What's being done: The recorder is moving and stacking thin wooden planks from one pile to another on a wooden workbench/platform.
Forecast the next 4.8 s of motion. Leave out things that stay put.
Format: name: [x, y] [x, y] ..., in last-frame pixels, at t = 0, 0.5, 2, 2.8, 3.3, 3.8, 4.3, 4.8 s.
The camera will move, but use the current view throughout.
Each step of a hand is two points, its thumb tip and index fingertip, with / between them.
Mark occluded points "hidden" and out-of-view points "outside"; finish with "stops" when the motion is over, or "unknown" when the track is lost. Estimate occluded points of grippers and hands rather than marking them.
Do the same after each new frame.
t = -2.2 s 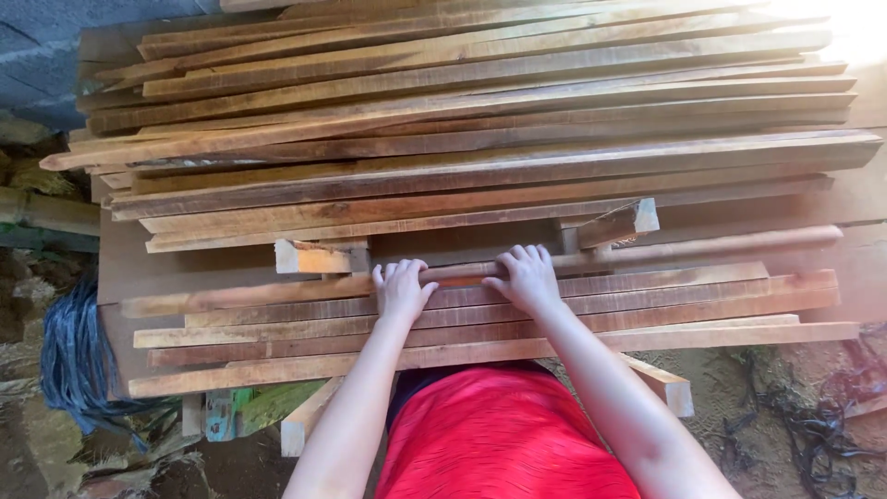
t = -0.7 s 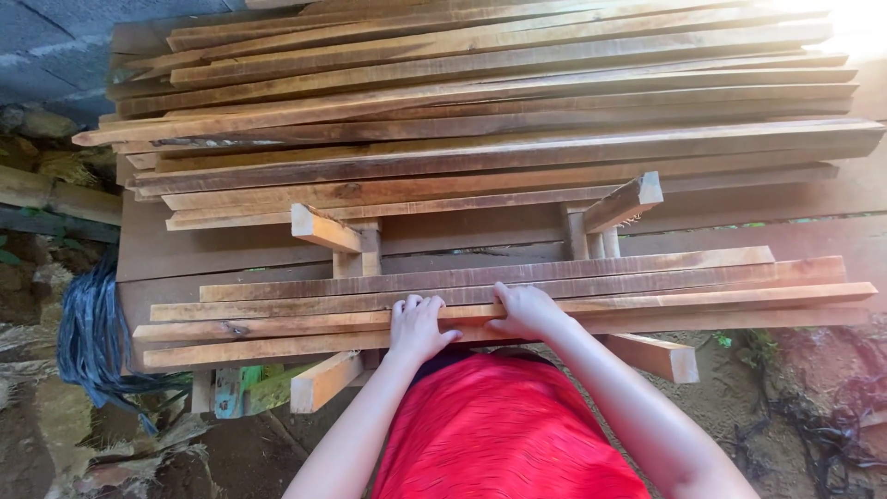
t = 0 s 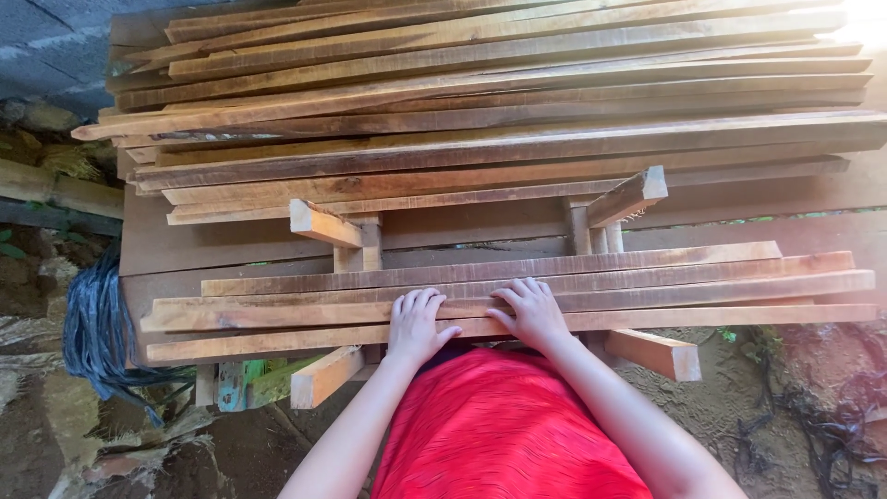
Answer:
right hand: [490, 313]/[497, 295] [487, 323]/[493, 294] [470, 326]/[484, 289] [478, 316]/[477, 292] [477, 319]/[476, 292] [472, 338]/[478, 293] [471, 332]/[493, 296] [502, 325]/[500, 301]

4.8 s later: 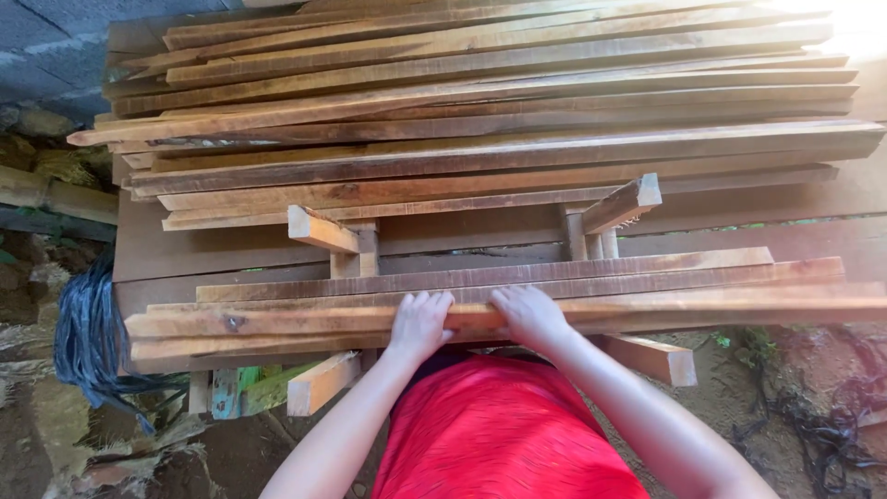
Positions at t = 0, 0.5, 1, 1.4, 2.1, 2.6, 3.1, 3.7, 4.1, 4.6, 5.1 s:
thin wooden plank with dark knot: [503, 313] [497, 330] [501, 330] [501, 329] [498, 330] [506, 326] stops
thin light-brown wooden plank: [499, 330] [489, 300] [502, 279] [502, 279] [524, 271] [507, 276] [500, 276] stops
right hand: [499, 330]/[497, 305] [501, 349]/[496, 314] [487, 348]/[490, 318] [484, 339]/[490, 318] [470, 295]/[467, 270] [478, 294]/[478, 269] [507, 342]/[514, 314] [492, 338]/[503, 314] [498, 344]/[503, 318] [484, 341]/[491, 313] [482, 335]/[494, 313]

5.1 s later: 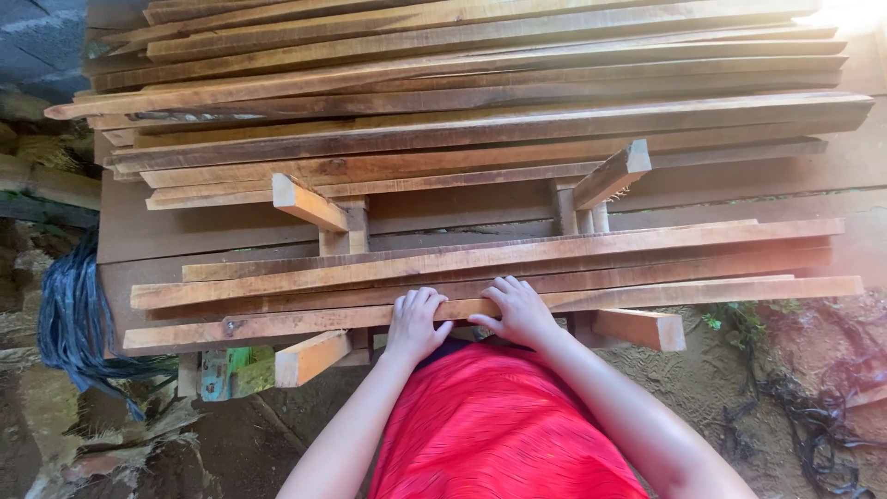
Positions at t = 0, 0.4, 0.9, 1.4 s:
thin light-brown wooden plank: [489, 256] [494, 261] [493, 290] [497, 290]
left hand: [450, 324]/[443, 301] [426, 282]/[418, 261] [437, 314]/[419, 286] [436, 313]/[419, 286]
right hand: [475, 319]/[487, 297] [502, 271]/[505, 249] [499, 301]/[507, 279] [491, 305]/[504, 277]

